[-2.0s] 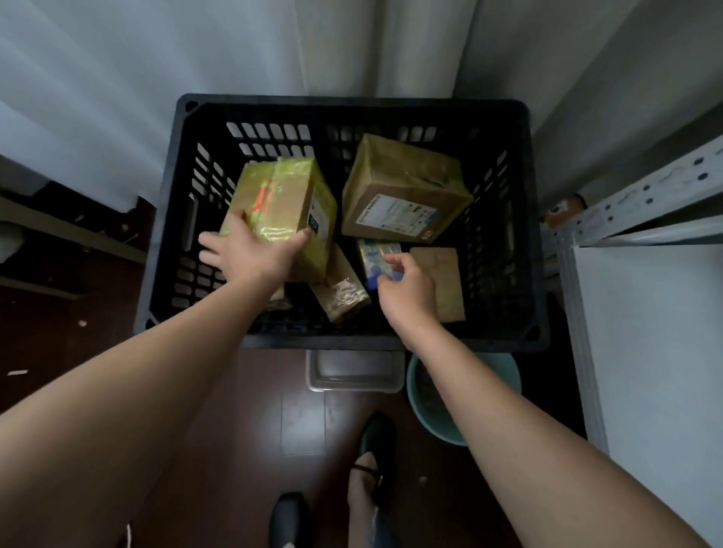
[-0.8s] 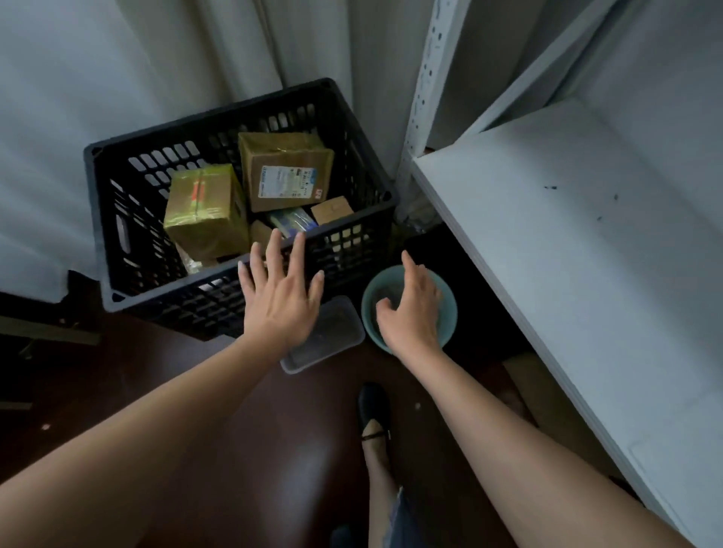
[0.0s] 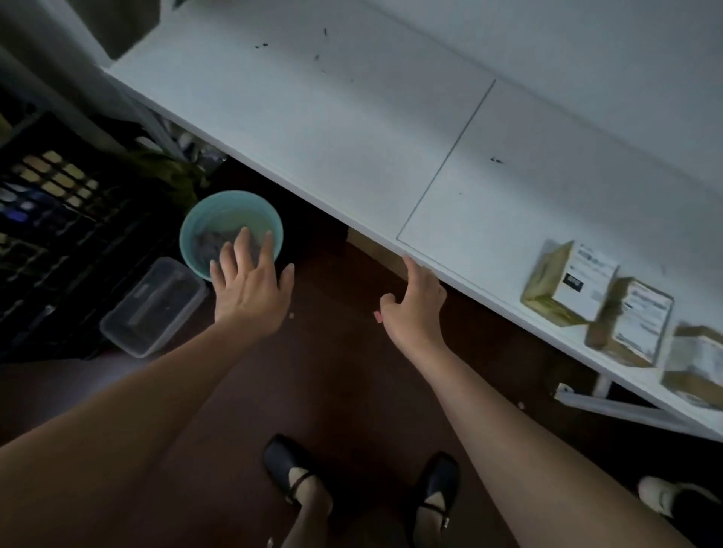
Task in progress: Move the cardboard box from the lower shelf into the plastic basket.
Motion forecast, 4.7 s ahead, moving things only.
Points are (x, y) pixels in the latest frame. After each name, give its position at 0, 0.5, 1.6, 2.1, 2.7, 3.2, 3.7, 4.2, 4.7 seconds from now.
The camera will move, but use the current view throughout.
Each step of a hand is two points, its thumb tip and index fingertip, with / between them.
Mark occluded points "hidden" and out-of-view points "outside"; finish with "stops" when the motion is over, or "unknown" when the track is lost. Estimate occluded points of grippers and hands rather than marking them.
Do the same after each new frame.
yellow-taped box with 010 label: (569, 284) (569, 284) (560, 291) (488, 287) (173, 246) outside outside outside outside
flat brown PUCO cardboard box: (630, 321) (630, 321) (611, 310) (544, 294) (269, 226) outside outside outside outside
left hand: (289, 263)/(267, 231) (519, 307)/(497, 274) (559, 291)/(533, 290) (493, 299)/(468, 298) (180, 256)/(142, 278) outside outside outside outside
right hand: (392, 292)/(409, 252) (584, 354)/(599, 321) (608, 339)/(627, 329) (551, 326)/(567, 307) (294, 254)/(307, 227) outside outside outside (13, 177)/outside

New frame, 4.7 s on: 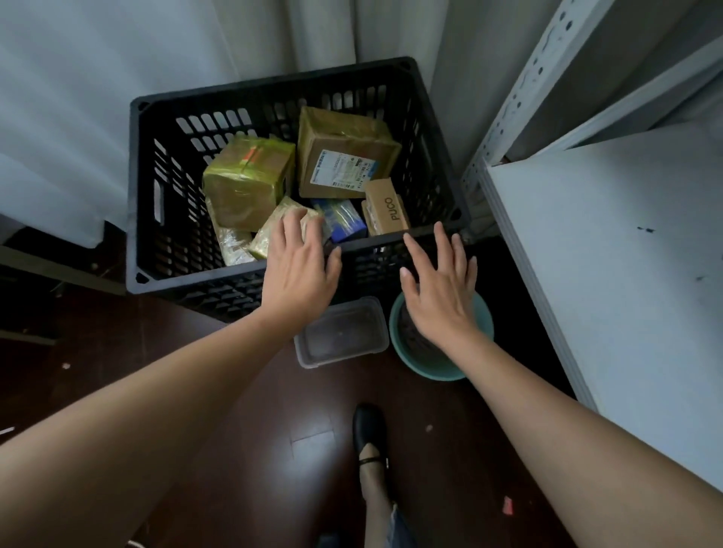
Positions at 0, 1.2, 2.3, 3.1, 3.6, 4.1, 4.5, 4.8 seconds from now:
brown cardboard box with yellow-and-white label: outside outside outside outside outside (604, 543) (486, 400) (433, 290)
left hand: (336, 246)/(316, 224) outside outside outside outside (603, 537)/(540, 469) (477, 398)/(449, 389) (393, 284)/(392, 296)
right hand: (405, 268)/(408, 233) outside outside outside outside outside (505, 486)/(541, 413) (465, 322)/(496, 271)

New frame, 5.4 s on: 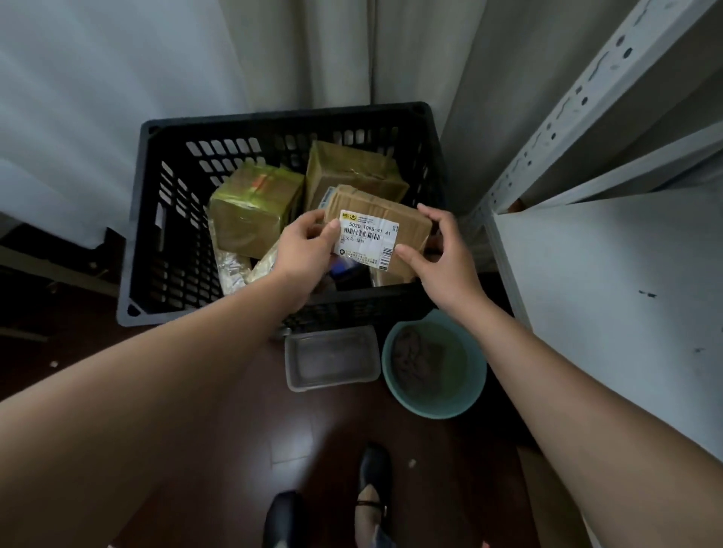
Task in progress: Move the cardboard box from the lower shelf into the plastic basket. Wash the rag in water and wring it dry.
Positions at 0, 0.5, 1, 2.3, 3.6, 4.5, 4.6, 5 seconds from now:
brown cardboard box with yellow-and-white label: (375, 233) (345, 236) (346, 266) (383, 280) hidden hidden hidden hidden
left hand: (334, 221)/(331, 215) (315, 227)/(319, 211) (331, 246)/(345, 243) (489, 396)/(487, 363) (428, 344)/(432, 325) (432, 344)/(436, 354) (432, 343)/(438, 347) (417, 337)/(418, 333)
right hand: (398, 248)/(416, 209) (358, 251)/(380, 244) (374, 266)/(372, 261) (542, 444)/(534, 417) (423, 351)/(432, 331) (434, 337)/(434, 351) (442, 340)/(442, 348) (420, 362)/(428, 344)

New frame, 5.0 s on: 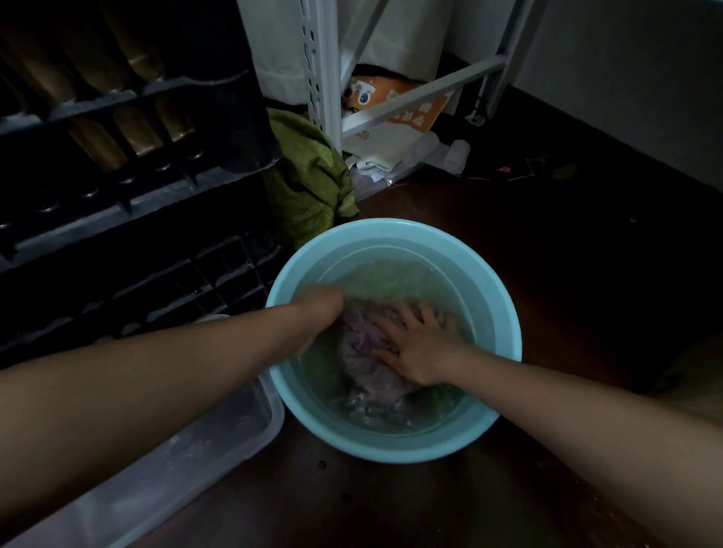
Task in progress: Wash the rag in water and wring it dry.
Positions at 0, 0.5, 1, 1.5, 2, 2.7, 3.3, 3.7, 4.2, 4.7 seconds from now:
purple-grey rag: (373, 350) (380, 339) (366, 334) (362, 350) (367, 333) (364, 337) (376, 304) (371, 325) (372, 334) (372, 332)
left hand: (343, 297)/(344, 295) (371, 282)/(389, 313) (365, 293)/(365, 296) (370, 314)/(371, 329) (385, 302)/(373, 329) (368, 290)/(365, 306) (373, 273)/(390, 285) (362, 309)/(364, 312) (361, 288)/(377, 313) (358, 287)/(357, 308)
right hand: (374, 345)/(373, 308) (355, 282)/(370, 289) (392, 328)/(394, 284) (384, 346)/(375, 314) (353, 278)/(363, 304) (377, 334)/(376, 317) (374, 252)/(385, 285) (391, 333)/(388, 303) (349, 289)/(358, 295) (393, 306)/(400, 305)

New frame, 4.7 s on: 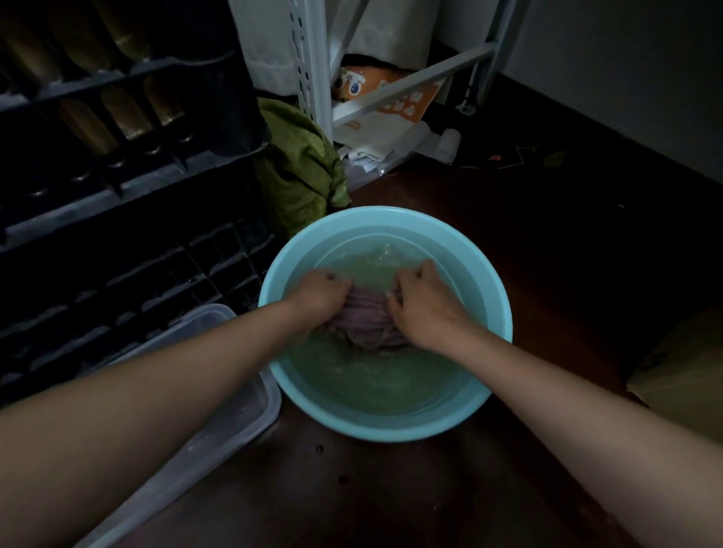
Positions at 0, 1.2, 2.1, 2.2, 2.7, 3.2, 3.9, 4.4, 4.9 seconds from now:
purple-grey rag: (366, 318) (388, 238) (387, 264) (396, 269) (383, 279) (398, 332) (411, 303) (377, 258) (393, 268)
left hand: (352, 274)/(351, 294) (416, 291)/(386, 229) (390, 284)/(364, 258) (380, 297)/(377, 273) (350, 233)/(365, 250) (428, 261)/(406, 273) (430, 266)/(403, 262) (376, 243)/(397, 255) (391, 206)/(374, 243)
right hand: (387, 292)/(394, 291) (389, 202)/(376, 172) (403, 228)/(376, 238) (400, 235)/(402, 233) (407, 229)/(398, 263) (389, 262)/(370, 284) (385, 238)/(369, 252) (359, 233)/(365, 222) (394, 249)/(391, 242)

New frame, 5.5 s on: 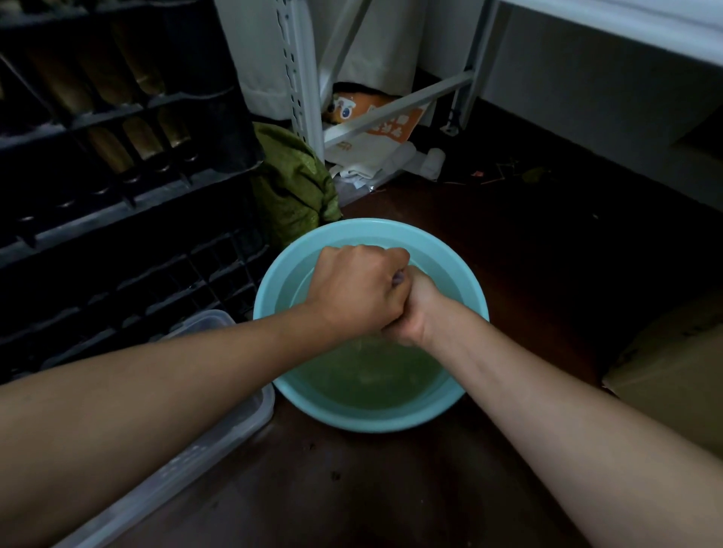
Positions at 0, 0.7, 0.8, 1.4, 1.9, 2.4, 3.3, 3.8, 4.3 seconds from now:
purple-grey rag: (399, 279) (383, 301) (374, 295) (376, 248) (386, 278) (391, 282) (343, 237) (384, 247) (392, 72)
left hand: (403, 273)/(389, 280) (387, 268)/(367, 262) (384, 256)/(359, 265) (363, 221)/(375, 232) (385, 241)/(365, 261) (395, 270)/(377, 281) (311, 200)/(343, 214) (375, 150)/(394, 140) outside/(357, 76)
right hand: (376, 272)/(365, 274) (361, 241)/(346, 263) (360, 243)/(356, 263) (408, 203)/(392, 201) (383, 260)/(370, 255) (387, 276)/(366, 273) (404, 236)/(383, 238) (409, 216)/(367, 227) (382, 15)/(363, 32)

